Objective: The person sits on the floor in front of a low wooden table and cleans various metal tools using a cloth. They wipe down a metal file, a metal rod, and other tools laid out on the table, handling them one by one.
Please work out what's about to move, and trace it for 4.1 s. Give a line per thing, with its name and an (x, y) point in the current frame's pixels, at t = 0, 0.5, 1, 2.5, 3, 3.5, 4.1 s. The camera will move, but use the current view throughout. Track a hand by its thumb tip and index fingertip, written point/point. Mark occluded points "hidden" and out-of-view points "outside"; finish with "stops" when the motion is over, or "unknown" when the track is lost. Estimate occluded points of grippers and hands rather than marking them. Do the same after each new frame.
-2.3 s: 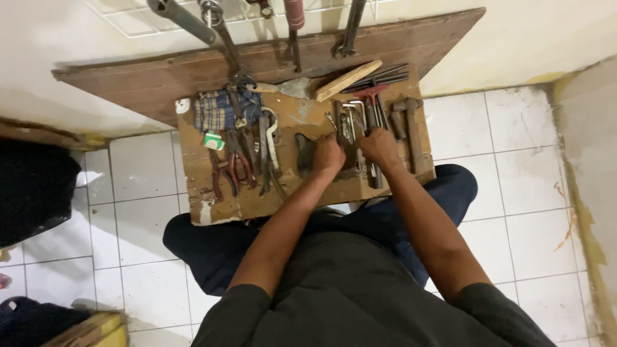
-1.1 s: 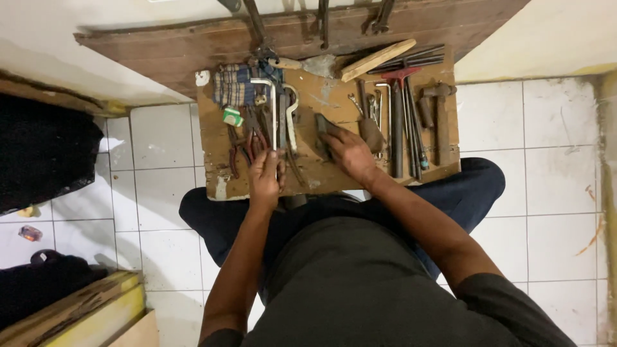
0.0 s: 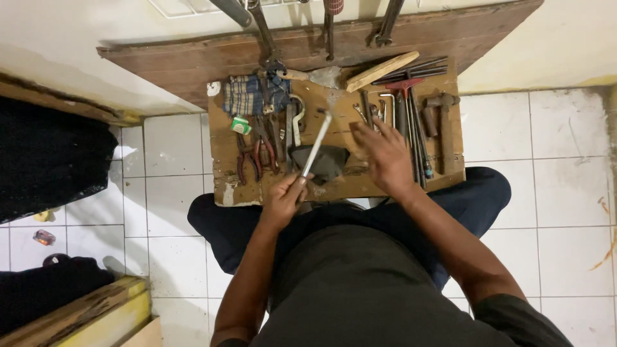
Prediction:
large silver L-shaped hex key: (315, 149) (289, 182) (288, 137) (330, 156) (309, 151) (310, 139) (322, 149)
small brown abrasive cloth piece: (362, 138) (337, 171) (326, 174) (340, 139) (345, 137) (324, 174) (324, 206)
left hand: (301, 178)/(311, 181) (289, 164)/(292, 190) (316, 166)/(316, 154) (329, 193)/(330, 197) (312, 182)/(312, 189) (312, 170)/(312, 175) (313, 184)/(311, 187)
right hand: (361, 145)/(351, 133) (338, 167)/(327, 158) (322, 177)/(328, 188) (330, 138)/(325, 137) (328, 129)/(328, 140) (324, 175)/(324, 149) (327, 199)/(315, 198)

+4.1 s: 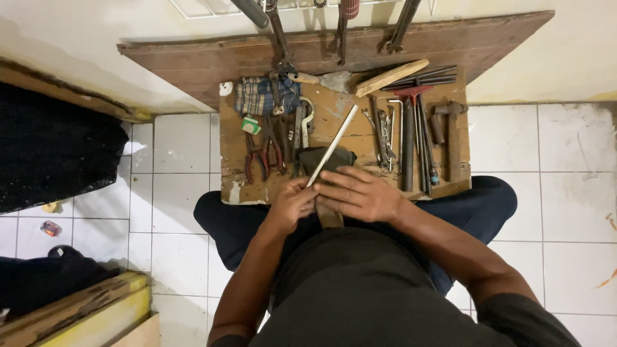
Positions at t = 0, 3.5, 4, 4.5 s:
small brown abrasive cloth piece: (330, 207) (350, 120) (340, 133) (320, 171)
left hand: (318, 187)/(317, 190) (309, 181)/(318, 174) (311, 179)/(319, 176) (309, 179)/(316, 181)
right hand: (332, 201)/(320, 200) (350, 133)/(336, 112) (345, 146)/(330, 133) (329, 167)/(312, 154)

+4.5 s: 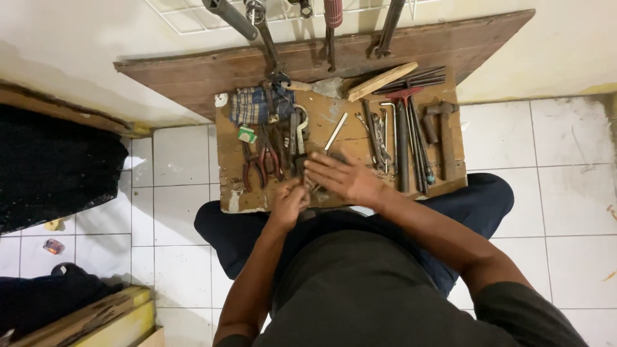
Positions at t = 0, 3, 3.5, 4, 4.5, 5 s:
small brown abrasive cloth piece: (316, 176) (313, 170) (326, 138) (334, 124) (311, 165) (326, 149)
right hand: (325, 172)/(307, 159) (324, 154)/(309, 151) (342, 129)/(322, 126) (331, 137)/(319, 126) (320, 160)/(303, 145) (324, 152)/(315, 146)

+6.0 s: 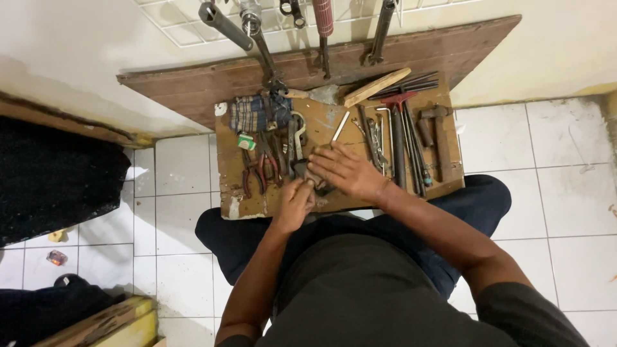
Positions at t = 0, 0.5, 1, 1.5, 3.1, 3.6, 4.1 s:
small brown abrasive cloth piece: (321, 169) (337, 127) (332, 138) (311, 184) (309, 182) (332, 135) (343, 126)
left hand: (310, 181)/(318, 199) (309, 184)/(318, 195) (307, 187)/(315, 201) (305, 185)/(310, 205) (302, 184)/(306, 205) (306, 188)/(312, 205) (307, 188)/(315, 202)
right hand: (322, 170)/(310, 161) (342, 137)/(330, 118) (332, 160)/(321, 140) (323, 174)/(304, 165) (319, 174)/(305, 167) (343, 139)/(327, 127) (337, 139)/(328, 121)

